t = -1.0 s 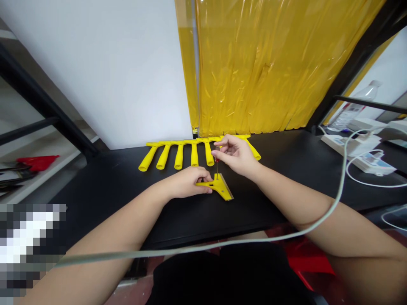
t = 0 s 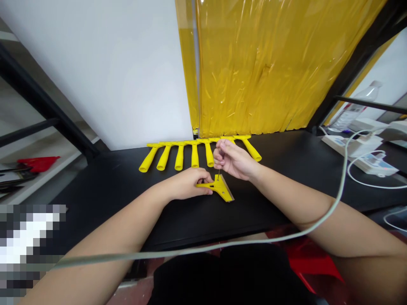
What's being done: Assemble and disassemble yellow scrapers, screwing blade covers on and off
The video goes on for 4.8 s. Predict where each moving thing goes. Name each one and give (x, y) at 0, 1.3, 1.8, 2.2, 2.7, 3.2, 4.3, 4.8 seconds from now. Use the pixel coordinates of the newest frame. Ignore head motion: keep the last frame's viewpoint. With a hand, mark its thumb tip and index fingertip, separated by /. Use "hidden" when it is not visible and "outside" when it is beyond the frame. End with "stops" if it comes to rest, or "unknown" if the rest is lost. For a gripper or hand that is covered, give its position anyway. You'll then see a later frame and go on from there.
small screwdriver: (220, 165) (223, 161) (220, 162) (226, 158) (225, 174) (227, 172) (229, 175) (229, 178)
metal scraper blade: (228, 188) (227, 187) (228, 187) (228, 186) (229, 192) (229, 192) (229, 195) (232, 203)
right hand: (219, 142)/(221, 146) (221, 138)/(219, 146) (218, 143)/(222, 149) (227, 135)/(225, 150) (222, 153)/(225, 160) (221, 179)/(228, 173) (228, 143)/(233, 171) (224, 150)/(233, 179)

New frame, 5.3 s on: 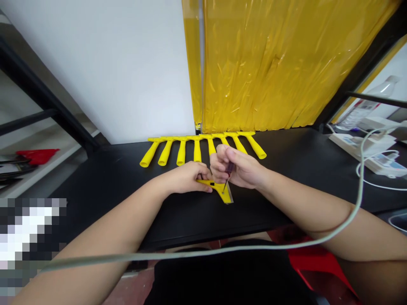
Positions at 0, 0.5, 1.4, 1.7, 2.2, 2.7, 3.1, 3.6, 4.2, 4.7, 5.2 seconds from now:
right hand: (225, 147)/(227, 162) (228, 163)/(231, 158) (224, 150)/(223, 161) (226, 146)/(227, 166) (224, 153)/(222, 161) (231, 151)/(230, 160) (229, 155)/(229, 163) (230, 154)/(232, 163) (234, 145)/(229, 164) (234, 147)/(228, 160) (234, 154)/(235, 164)

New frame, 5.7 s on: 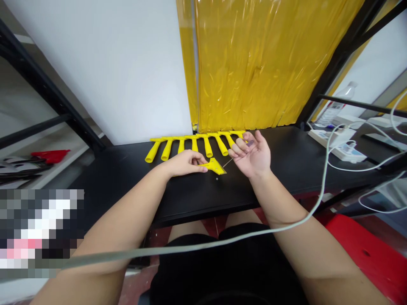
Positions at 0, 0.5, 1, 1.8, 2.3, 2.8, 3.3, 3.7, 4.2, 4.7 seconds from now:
yellow scraper: (207, 165) (208, 164) (207, 163) (204, 163) (206, 160) (205, 160) (203, 163) (208, 166) (210, 168) (198, 154)
small screwdriver: (240, 152) (230, 156) (229, 158) (232, 153) (229, 156) (227, 157) (231, 154) (228, 156) (227, 156) (230, 159)
metal scraper blade: (222, 166) (222, 165) (223, 171) (232, 169) (233, 175) stops
left hand: (208, 172)/(206, 167) (208, 172)/(206, 165) (208, 170)/(206, 164) (207, 170)/(205, 163) (209, 166)/(205, 161) (208, 165)/(203, 161) (205, 169)/(203, 163) (211, 172)/(209, 167) (213, 174)/(212, 169) (202, 159)/(198, 158)
right hand: (255, 127)/(247, 142) (221, 160)/(224, 159) (224, 167)/(224, 162) (222, 156)/(225, 159) (217, 168)/(219, 157) (217, 163)/(217, 161) (221, 159)/(221, 158) (215, 164)/(220, 157) (215, 163)/(217, 159) (225, 164)/(223, 164)

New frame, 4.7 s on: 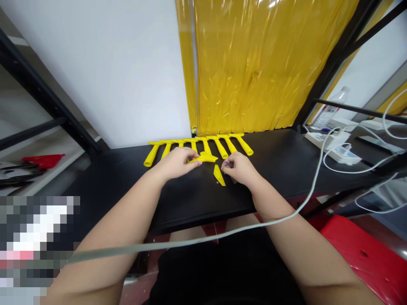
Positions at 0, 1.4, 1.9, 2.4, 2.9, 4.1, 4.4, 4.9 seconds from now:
yellow scraper: (198, 158) (188, 173) stops
small screwdriver: (230, 164) (284, 164) stops
metal scraper blade: (234, 180) hidden hidden hidden hidden (237, 162) (246, 161) hidden
yellow blade cover: (219, 175) (220, 179) (227, 175) (233, 172) (220, 169) hidden hidden (251, 164)
left hand: (202, 163)/(198, 162) (191, 181)/(192, 172) stops
right hand: (224, 168)/(223, 168) (214, 190)/(206, 175) (222, 183)/(210, 176) (228, 182)/(221, 164) (216, 179)/(211, 169) (225, 174)/(224, 167) (243, 173)/(236, 167) (245, 173)/(240, 166)

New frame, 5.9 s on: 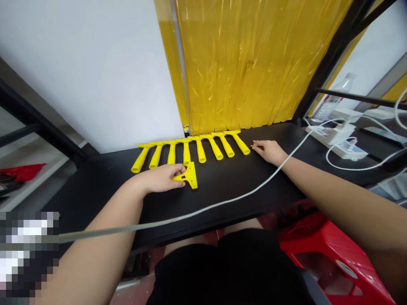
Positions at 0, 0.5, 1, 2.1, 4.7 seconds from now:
yellow scraper: (181, 177) (180, 175) (180, 175) (180, 152) hidden
left hand: (186, 185)/(182, 178) (185, 185)/(181, 180) (186, 185)/(183, 179) (195, 154)/(184, 149) (193, 168)/(190, 168)
right hand: (253, 148)/(250, 149) (248, 139)/(246, 140) (253, 139)/(250, 139) (195, 177)/(193, 160) unknown

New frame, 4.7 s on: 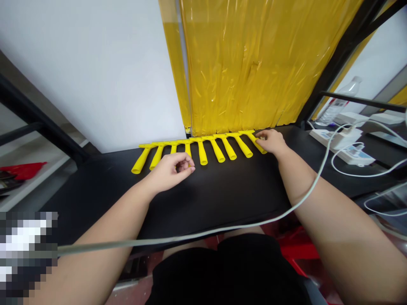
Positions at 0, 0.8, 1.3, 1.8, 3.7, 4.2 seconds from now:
yellow scraper: (242, 146) (240, 143) (236, 136) (187, 155) (189, 174) (196, 181)
small screwdriver: (290, 167) (290, 167) (290, 167) (290, 167) hidden (213, 148)
left hand: (194, 170)/(191, 171) (193, 170)/(192, 171) (194, 169)/(191, 170) (199, 161)/(199, 157) (199, 180)/(200, 173) (198, 187)/(204, 180)

